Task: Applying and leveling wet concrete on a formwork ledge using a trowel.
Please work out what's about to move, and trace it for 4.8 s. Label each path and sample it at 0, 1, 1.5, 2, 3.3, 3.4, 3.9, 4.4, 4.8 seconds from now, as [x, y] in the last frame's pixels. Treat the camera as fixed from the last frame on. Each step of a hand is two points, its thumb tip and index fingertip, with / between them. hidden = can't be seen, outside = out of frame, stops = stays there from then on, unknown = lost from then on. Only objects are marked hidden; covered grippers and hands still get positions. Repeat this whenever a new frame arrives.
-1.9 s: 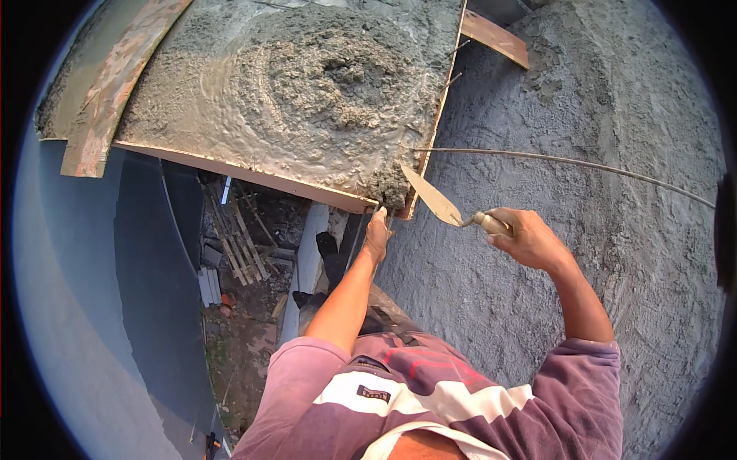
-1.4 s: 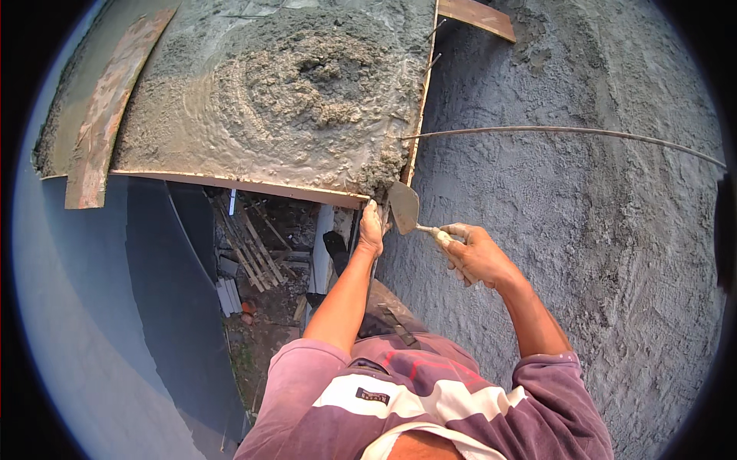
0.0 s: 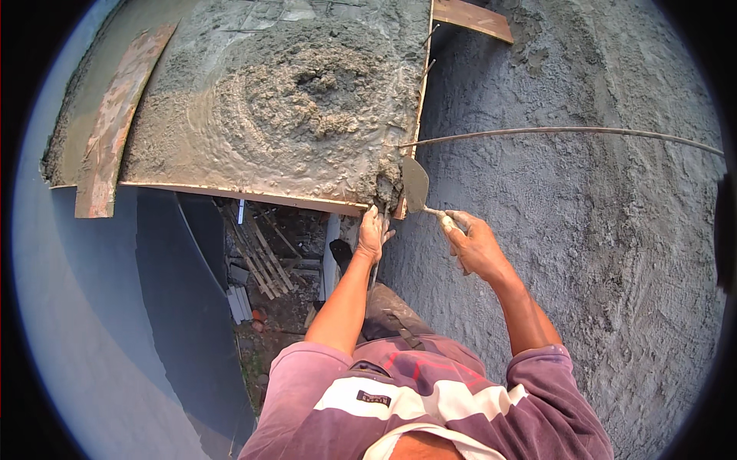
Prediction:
pointed metal trowel with pale handle: [419, 193] [405, 227] [398, 232] [412, 212] [385, 138] [360, 162] [311, 109] [254, 124] [281, 75]
left hand: [371, 205]/[387, 203] [369, 198]/[375, 201] [368, 199]/[376, 204] [367, 204]/[380, 203] [275, 366]/[277, 363] [274, 365]/[274, 361] [266, 365]/[267, 360] [272, 212]/[253, 210] [295, 207]/[279, 185]
right hand: [445, 228]/[442, 220] [433, 262]/[433, 266] [429, 265]/[431, 272] [429, 260]/[434, 249] [402, 165]/[408, 157] [388, 178]/[393, 166] [333, 122]/[341, 119] [298, 132]/[300, 124] [301, 93]/[307, 90]

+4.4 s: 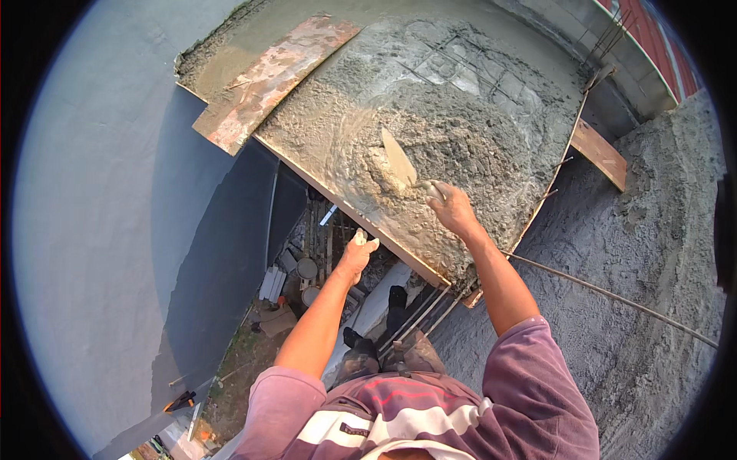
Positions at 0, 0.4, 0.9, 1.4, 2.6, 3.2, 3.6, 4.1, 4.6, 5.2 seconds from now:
pointed metal trowel with pale handle: [405, 167] [443, 136] [343, 147] [442, 231] [523, 155] [402, 126] [514, 153] [501, 219] [469, 174] [470, 243]
left hand: [377, 242]/[360, 228] [399, 250]/[394, 224] [410, 250]/[397, 227] [401, 251]/[392, 228] [385, 233]/[388, 238] [378, 232]/[381, 237] [391, 230]/[394, 236] [385, 228]/[387, 235] [379, 231]/[381, 236] [377, 226]/[368, 227]
right hand: [436, 196]/[440, 189] [451, 162]/[455, 161] [376, 157]/[377, 155] [489, 242]/[475, 224] [524, 177]/[526, 181] [441, 146]/[428, 133] [517, 174]/[520, 174] [516, 255]/[523, 248] [463, 199]/[468, 197] [454, 272]/[465, 260]

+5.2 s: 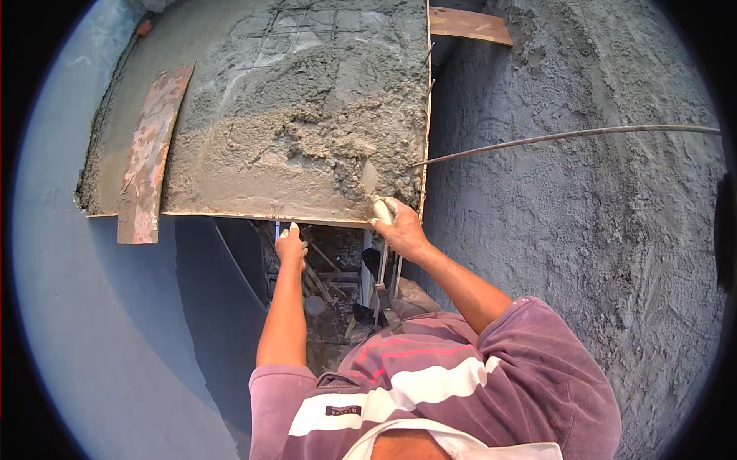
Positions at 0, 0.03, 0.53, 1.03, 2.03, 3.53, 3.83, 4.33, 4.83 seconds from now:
pointed metal trowel with pale handle: [371, 184] [373, 189] [395, 233] [430, 210] [425, 203] [267, 133] [231, 148] [205, 175] [335, 95]
left hand: [295, 224]/[292, 228] [294, 228]/[288, 232] [294, 337]/[293, 335] [289, 356]/[290, 354] [297, 348]/[298, 345] [331, 227]/[311, 226] [346, 222]/[323, 221] [346, 227]/[321, 227] [342, 229]/[320, 219]
right hand: [373, 219]/[378, 201] [376, 226]/[381, 208] [396, 261]/[396, 252] [449, 253]/[452, 231] [450, 233]/[452, 212] [277, 149]/[283, 151] [247, 154]/[251, 157] [228, 167]/[223, 164] [352, 107]/[356, 104]

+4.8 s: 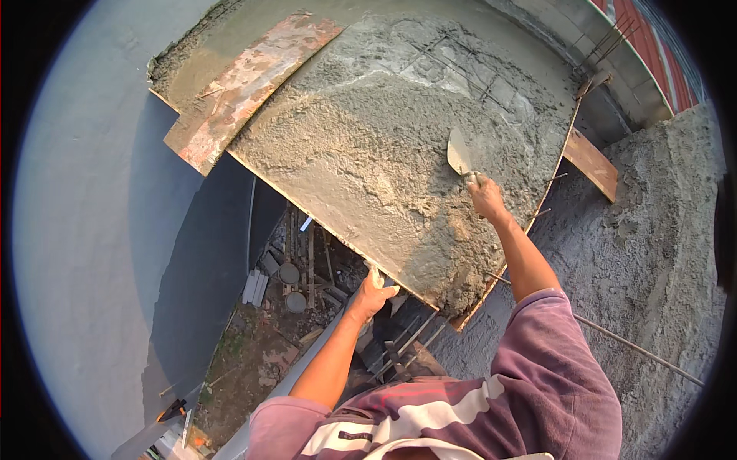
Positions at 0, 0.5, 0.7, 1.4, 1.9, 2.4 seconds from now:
pointed metal trowel with pale handle: [462, 160] [476, 211] [416, 240] [479, 261] [500, 217] [428, 277]
left hand: [398, 288]/[379, 261] [397, 292]/[375, 264] [392, 289]/[374, 262] [388, 285]/[376, 256] [355, 307]/[339, 278] [314, 346]/[304, 330]
right hand: [470, 183]/[473, 180] [474, 245]/[480, 223] [443, 277]/[442, 250] [477, 294]/[487, 281] [489, 276]/[500, 262] [439, 314]/[452, 311]

